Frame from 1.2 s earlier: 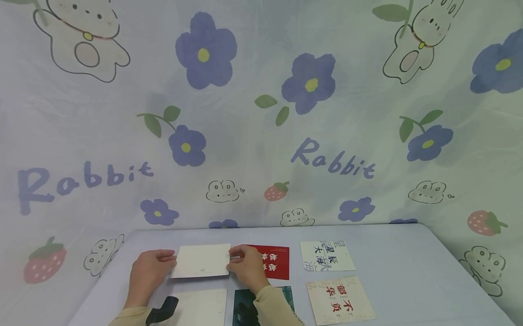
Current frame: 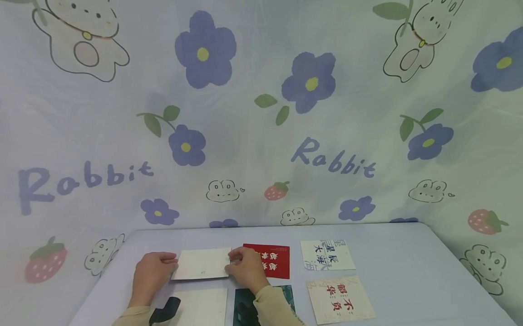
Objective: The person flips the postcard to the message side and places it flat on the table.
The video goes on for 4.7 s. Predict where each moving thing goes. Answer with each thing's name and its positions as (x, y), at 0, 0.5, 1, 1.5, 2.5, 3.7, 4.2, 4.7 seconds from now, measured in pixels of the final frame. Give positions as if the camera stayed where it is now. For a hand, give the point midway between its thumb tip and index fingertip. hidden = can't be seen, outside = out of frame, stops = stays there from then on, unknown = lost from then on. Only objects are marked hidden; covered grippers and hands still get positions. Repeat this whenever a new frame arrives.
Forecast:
left hand: (163, 263) (164, 264) (165, 265) (165, 265) (164, 261) (177, 249) (190, 251) (198, 251)
right hand: (216, 265) (215, 265) (214, 266) (215, 266) (213, 263) (220, 252) (238, 245) (256, 246)

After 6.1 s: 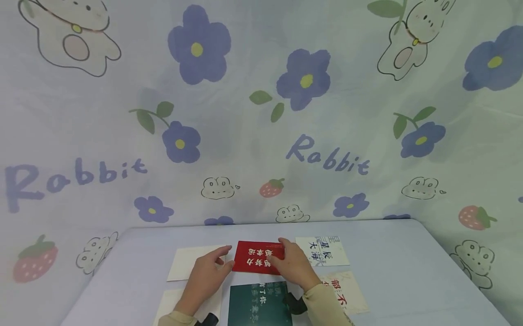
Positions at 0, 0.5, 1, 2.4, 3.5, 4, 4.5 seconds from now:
red postcard with white back: (259, 257) (256, 258) (254, 260) (252, 253) (250, 249) stops
left hand: (223, 258) (228, 265) (232, 268) (222, 258) (218, 256) stops

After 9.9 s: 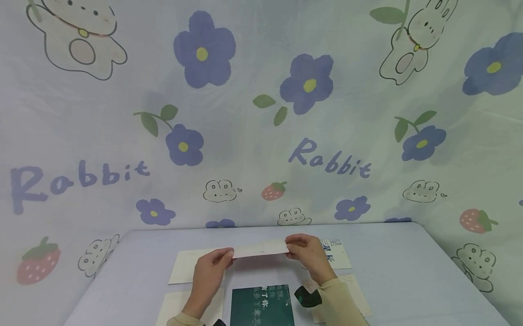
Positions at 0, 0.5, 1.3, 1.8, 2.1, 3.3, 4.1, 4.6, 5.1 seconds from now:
left hand: (223, 253) (224, 256) (225, 260) (225, 263) (225, 265) stops
right hand: (278, 246) (279, 246) (278, 250) (277, 254) (276, 257) (273, 262) stops

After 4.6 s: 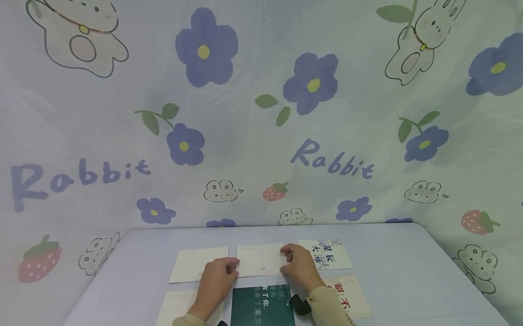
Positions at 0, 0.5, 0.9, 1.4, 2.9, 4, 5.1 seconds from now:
left hand: (228, 270) (227, 270) (225, 266) (224, 265) (227, 291) (231, 310) (231, 306)
right hand: (272, 263) (273, 264) (271, 261) (268, 259) (280, 287) (277, 305) (280, 299)

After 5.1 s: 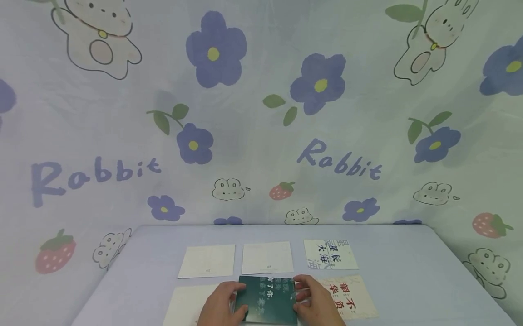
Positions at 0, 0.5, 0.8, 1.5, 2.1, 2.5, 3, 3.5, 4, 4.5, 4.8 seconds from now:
dark green postcard: (266, 300) (267, 298) (266, 293) (266, 289) (266, 286) stops
left hand: (237, 301) (234, 297) (231, 294) (229, 288) stops

